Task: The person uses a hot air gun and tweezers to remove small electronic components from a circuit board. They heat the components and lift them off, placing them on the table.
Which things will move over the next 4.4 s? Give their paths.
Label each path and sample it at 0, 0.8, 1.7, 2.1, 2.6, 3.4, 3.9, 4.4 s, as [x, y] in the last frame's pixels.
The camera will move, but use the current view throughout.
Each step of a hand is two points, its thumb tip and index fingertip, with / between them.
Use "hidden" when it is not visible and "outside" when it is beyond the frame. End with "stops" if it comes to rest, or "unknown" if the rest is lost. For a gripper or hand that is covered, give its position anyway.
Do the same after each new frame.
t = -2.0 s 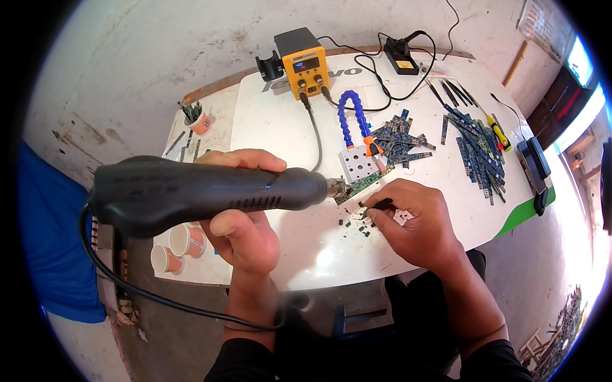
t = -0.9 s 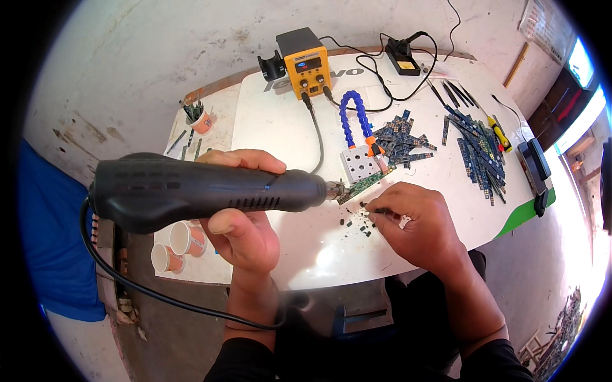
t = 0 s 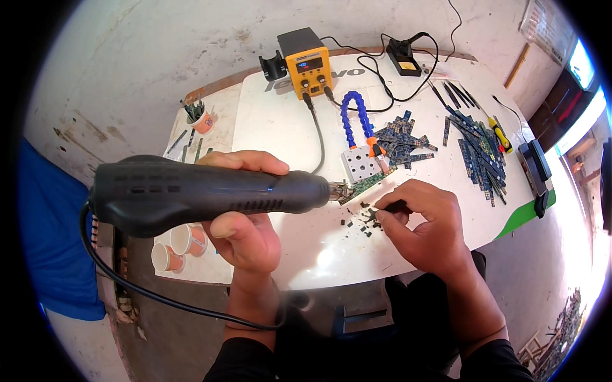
black hot air gun: [210, 193] [210, 193] [208, 192] [219, 191] stops
black curved-tip tweezers: [387, 209] [382, 201] [383, 208] [386, 220] [395, 204] [406, 193] stops
left hand: [212, 232]/[237, 152] [212, 232]/[233, 153] [218, 232]/[237, 153] [232, 230]/[248, 152] [237, 234]/[247, 153] [244, 236]/[246, 154] [233, 231]/[247, 154] [235, 231]/[248, 152]
right hand: [387, 214]/[386, 207] [383, 205]/[383, 195] [388, 214]/[385, 204] [383, 227]/[381, 217] [398, 210]/[397, 201] [407, 197]/[408, 186] [408, 196]/[410, 186] [403, 197]/[405, 187]

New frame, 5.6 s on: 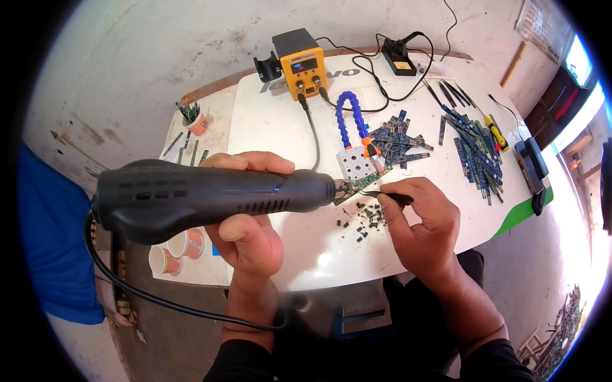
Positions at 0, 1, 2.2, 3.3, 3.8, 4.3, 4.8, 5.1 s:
black hot air gun: [214, 195] [229, 190] [236, 189] stops
black curved-tip tweezers: [386, 196] [399, 194] [404, 186] [414, 181] [409, 184] [403, 187] stops
left hand: [230, 237]/[235, 154] [255, 228]/[254, 149] [263, 226]/[257, 150] [265, 228]/[260, 154] [265, 229]/[257, 151] [263, 226]/[257, 148] [269, 227]/[261, 150] [264, 225]/[257, 149]
right hand: [389, 198]/[389, 189] [401, 199]/[401, 191] [406, 188]/[407, 178] [417, 182]/[419, 176] unknown

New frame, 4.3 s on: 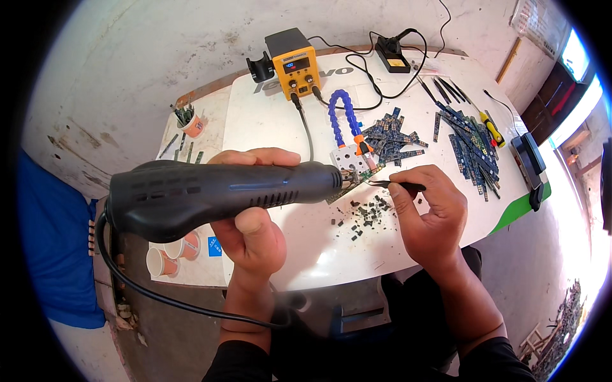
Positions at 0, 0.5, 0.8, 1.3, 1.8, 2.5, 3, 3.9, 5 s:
black curved-tip tweezers: [396, 184] [392, 186] [392, 186] [390, 186] [390, 186] [390, 186] [390, 187] [395, 190] [401, 163]
right hand: [397, 187]/[397, 178] [394, 189]/[393, 179] [394, 189]/[393, 179] [393, 190]/[392, 181] [393, 189]/[392, 182] [393, 190]/[392, 181] [394, 190]/[393, 180] [398, 193]/[397, 185] [404, 167]/[401, 160]

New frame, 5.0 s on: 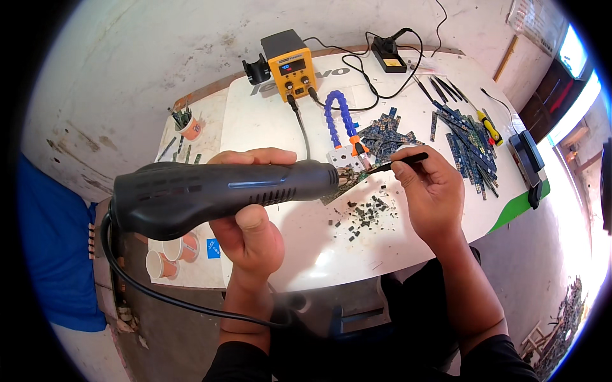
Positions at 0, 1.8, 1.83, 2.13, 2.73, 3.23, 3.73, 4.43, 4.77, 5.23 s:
black curved-tip tweezers: [397, 163] [391, 158] [392, 159] [402, 163] [402, 177] stops
right hand: [400, 167]/[397, 160] [393, 160]/[391, 156] [393, 159]/[390, 156] [403, 164]/[400, 161] [402, 180]/[403, 174] [402, 176]/[401, 170] stops

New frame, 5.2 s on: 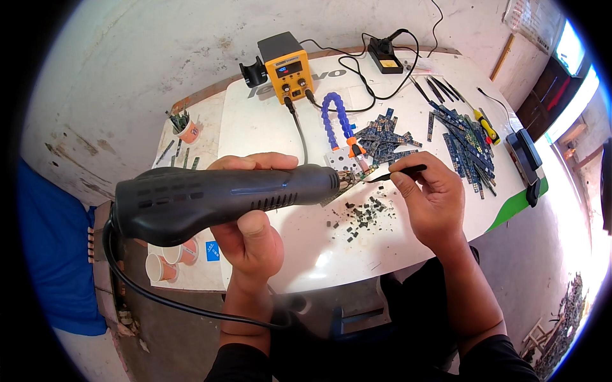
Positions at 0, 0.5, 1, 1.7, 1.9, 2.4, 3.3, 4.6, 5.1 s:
black curved-tip tweezers: [396, 174] [400, 172] [399, 175] [397, 179] [384, 191] [388, 200] [409, 170] stops

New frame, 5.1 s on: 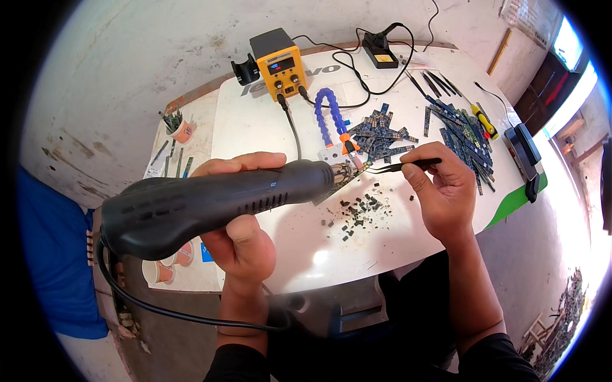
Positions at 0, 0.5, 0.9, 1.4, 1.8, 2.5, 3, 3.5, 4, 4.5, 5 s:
black hot air gun: [216, 201] [220, 202] [218, 199] [220, 201] [218, 198] [217, 199] [219, 198] [222, 198] [236, 199] stops
black curved-tip tweezers: [405, 166] [405, 166] [406, 166] [405, 166] [401, 169] [393, 174] [387, 179] [386, 192] [405, 165] [408, 163] [409, 163]
right hand: [406, 169]/[405, 161] [407, 169]/[406, 161] [408, 170]/[406, 161] [407, 170]/[405, 160] [401, 174]/[402, 165] [393, 178]/[392, 169] [388, 182]/[388, 172] [387, 198]/[386, 191] [406, 167]/[405, 163] [409, 164]/[409, 159] [411, 164]/[411, 157]

